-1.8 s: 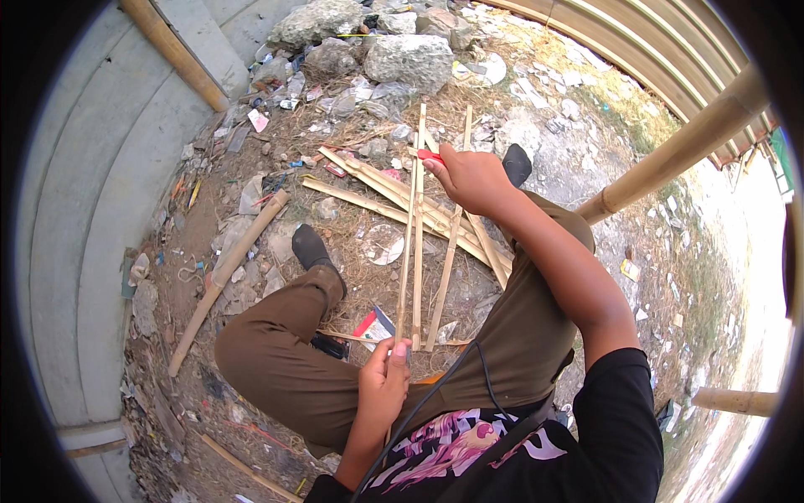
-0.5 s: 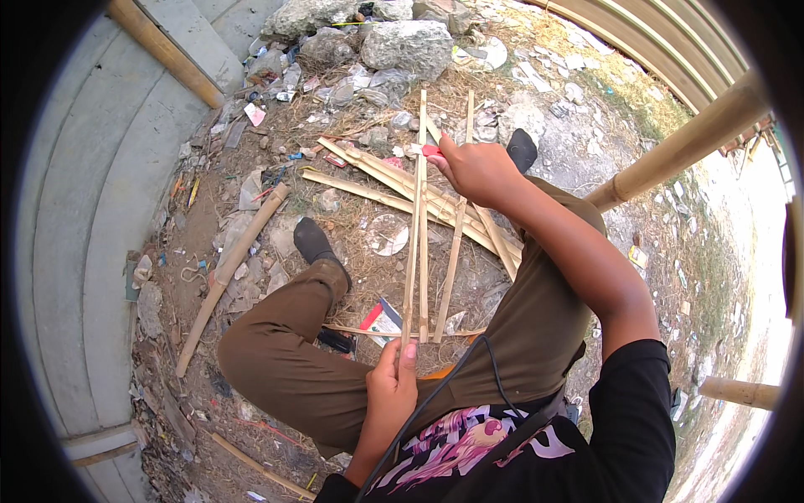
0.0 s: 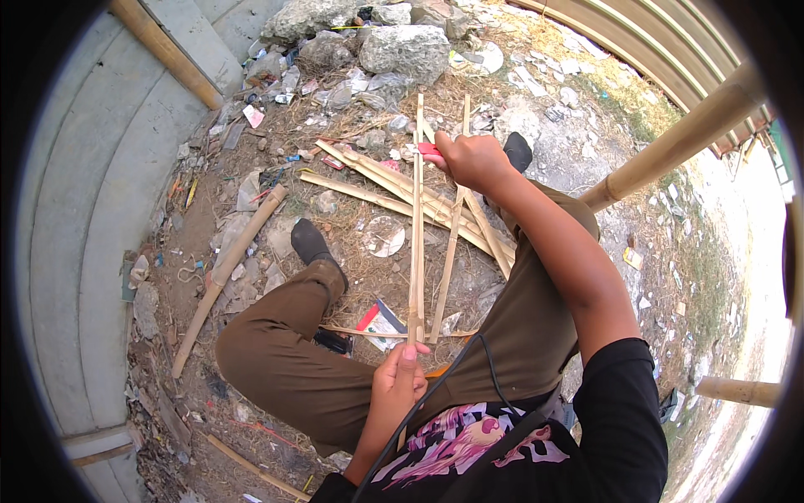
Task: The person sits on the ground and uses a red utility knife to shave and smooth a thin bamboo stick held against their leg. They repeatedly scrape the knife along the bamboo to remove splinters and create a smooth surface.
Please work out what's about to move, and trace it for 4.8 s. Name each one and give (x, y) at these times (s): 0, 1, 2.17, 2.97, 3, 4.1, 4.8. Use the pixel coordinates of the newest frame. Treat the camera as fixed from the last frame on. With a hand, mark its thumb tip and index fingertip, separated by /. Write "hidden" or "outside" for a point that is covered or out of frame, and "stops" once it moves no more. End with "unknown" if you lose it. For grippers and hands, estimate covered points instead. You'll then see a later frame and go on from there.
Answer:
red utility knife: (428, 150) (402, 244) (430, 211) (416, 267) (416, 264) (440, 232) (432, 191)
thin bamboo stick: (415, 258) (389, 263) (412, 262) (400, 282) (401, 281) (429, 275) (414, 266)
left hand: (412, 351)/(424, 349) (388, 328)/(403, 324) (408, 347)/(420, 341) (397, 345)/(416, 353) (397, 345)/(415, 353) (419, 353)/(431, 353) (403, 330)/(416, 348)
right hand: (426, 161)/(449, 149) (409, 259)/(431, 244) (433, 220)/(457, 215) (420, 279)/(449, 259) (420, 277)/(447, 256) (440, 234)/(462, 241) (440, 203)/(442, 215)

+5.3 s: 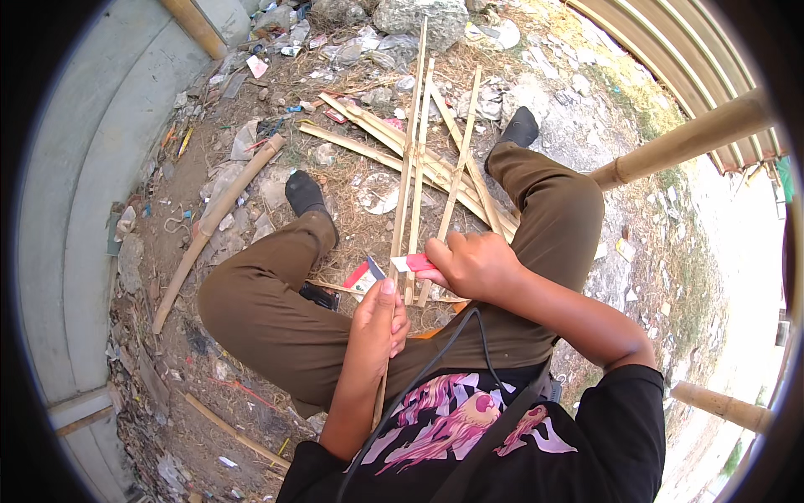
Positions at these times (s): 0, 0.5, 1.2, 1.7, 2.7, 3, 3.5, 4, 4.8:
red utility knife: (420, 263) (431, 217) (405, 246) (422, 241) (419, 246) (424, 248) (445, 215) (500, 202) (499, 240)
thin bamboo stick: (400, 220) (406, 220) (391, 224) (402, 227) (397, 222) (399, 225) (416, 225) (399, 219) (470, 237)
left hand: (385, 279)/(400, 302) (387, 284)/(403, 305) (380, 280)/(393, 303) (395, 282)/(403, 302) (394, 276)/(400, 293) (397, 278)/(400, 293) (415, 282)/(412, 294) (392, 279)/(398, 301) (450, 290)/(449, 284)
right hand: (421, 273)/(447, 256) (430, 231)/(454, 225) (404, 260)/(433, 241) (411, 255)/(440, 238) (406, 257)/(428, 251) (403, 260)/(429, 267) (413, 231)/(429, 246) (510, 150)/(485, 167) (500, 250)/(512, 253)

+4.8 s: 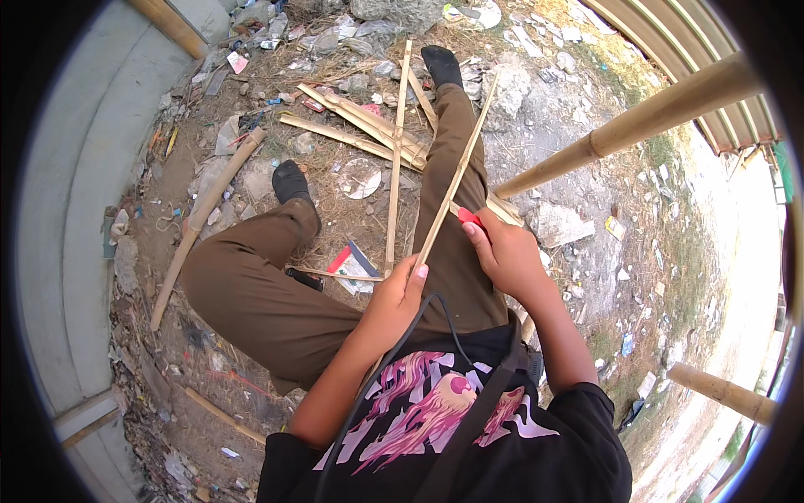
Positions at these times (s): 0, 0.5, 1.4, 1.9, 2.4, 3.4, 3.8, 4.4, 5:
red utility knife: (469, 218) (457, 252) (441, 256) (451, 250) (469, 239) (475, 249) (462, 249) stops
thin bamboo stick: (441, 216) (455, 228) (438, 239) (447, 233) (450, 231) (454, 231) stops
left hand: (421, 269)/(422, 264) (434, 276)/(422, 292) (409, 313)/(401, 326) (416, 307)/(413, 318) (420, 302)/(413, 320) (422, 302)/(418, 320) (423, 302)/(417, 320) (426, 303)/(420, 317) (428, 305)/(419, 320)
right hand: (469, 228)/(484, 231) (456, 263)/(478, 260) (436, 266)/(461, 266) (445, 261)/(469, 267) (450, 244)/(460, 225) (480, 254)/(485, 260) (466, 255)/(477, 261) (476, 249)/(474, 266) (470, 256)/(477, 270)

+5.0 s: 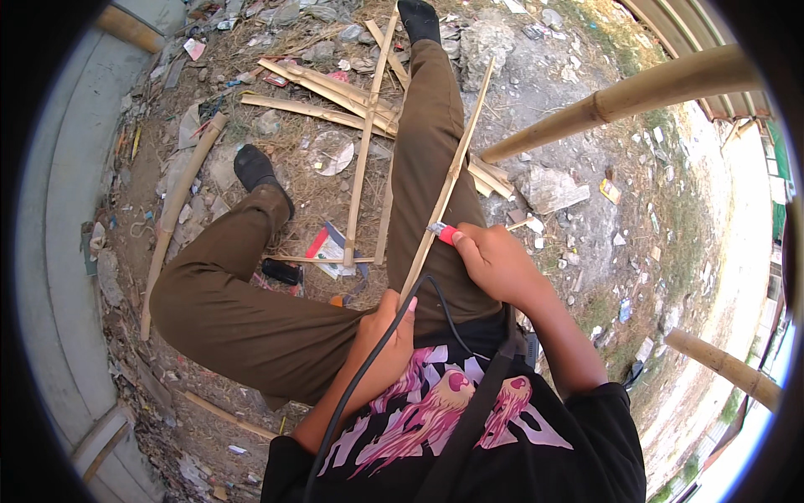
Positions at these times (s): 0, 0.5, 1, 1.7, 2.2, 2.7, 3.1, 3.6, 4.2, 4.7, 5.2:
red utility knife: (448, 235) (472, 214) (453, 221) (485, 182) (446, 234) (440, 235) (497, 216) (455, 242) (463, 219) (475, 203) (527, 196)
thin bamboo stick: (438, 209) (440, 205) (438, 208) (437, 202) (438, 201) (436, 205) (452, 202) (445, 202) (444, 207) (460, 208) (444, 201)
right hand: (456, 239)/(465, 252) (449, 222)/(466, 239) (440, 241)/(449, 236) (482, 194)/(478, 189) (450, 244)/(469, 238) (439, 248)/(461, 245) (503, 218)/(488, 236) (452, 253)/(474, 248) (453, 223)/(471, 236) (474, 210)/(471, 229) (504, 199)/(501, 191)

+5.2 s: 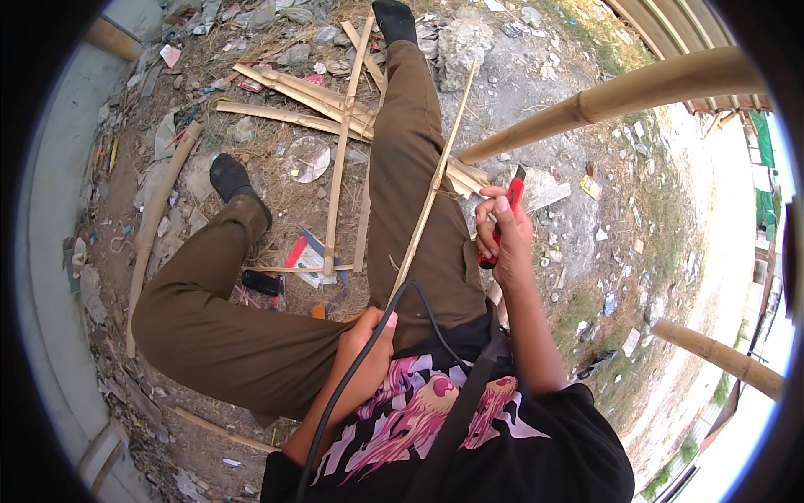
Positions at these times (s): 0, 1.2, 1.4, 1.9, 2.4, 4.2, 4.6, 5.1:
red utility knife: (511, 201) (453, 196) (449, 197) (434, 195) (456, 193) (489, 179) (449, 239) (500, 199)
right hand: (488, 204)/(485, 196) (461, 203)/(459, 210) (457, 205)/(458, 210) (430, 208)/(452, 212) (456, 199)/(458, 215) (467, 176)/(471, 177) (419, 243)/(418, 220) (461, 194)/(459, 193)

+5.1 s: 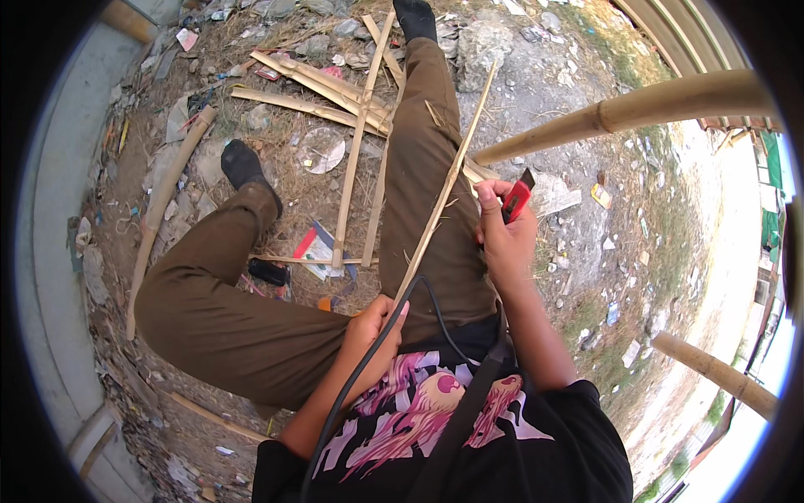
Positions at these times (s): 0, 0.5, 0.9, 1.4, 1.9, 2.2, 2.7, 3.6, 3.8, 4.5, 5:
red utility knife: (515, 201) (449, 229) (443, 241) (435, 236) (434, 238) (428, 243) (425, 245) (490, 216) (453, 207) (476, 183) (510, 173)
thin bamboo stick: (441, 202) (441, 205) (440, 205) (429, 208) (429, 216) (421, 228) (413, 237) (411, 214) (413, 209) (428, 206) (418, 201)
left hand: (404, 306)/(399, 324) (402, 304)/(399, 322) (403, 304)/(398, 324) (399, 306)/(393, 320) (392, 323)/(382, 335) (377, 340)/(368, 357) (358, 366)/(351, 377) (373, 331)/(369, 348) (376, 331)/(370, 344) (388, 321)/(381, 334) (390, 314)/(381, 331)
right hand: (477, 194)/(474, 192) (448, 240)/(467, 241) (442, 252)/(466, 252) (430, 246)/(456, 252) (422, 249)/(453, 252) (418, 255)/(449, 256) (417, 254)/(447, 255) (454, 232)/(465, 202) (417, 214)/(429, 194) (450, 198)/(460, 203) (505, 172)/(489, 186)

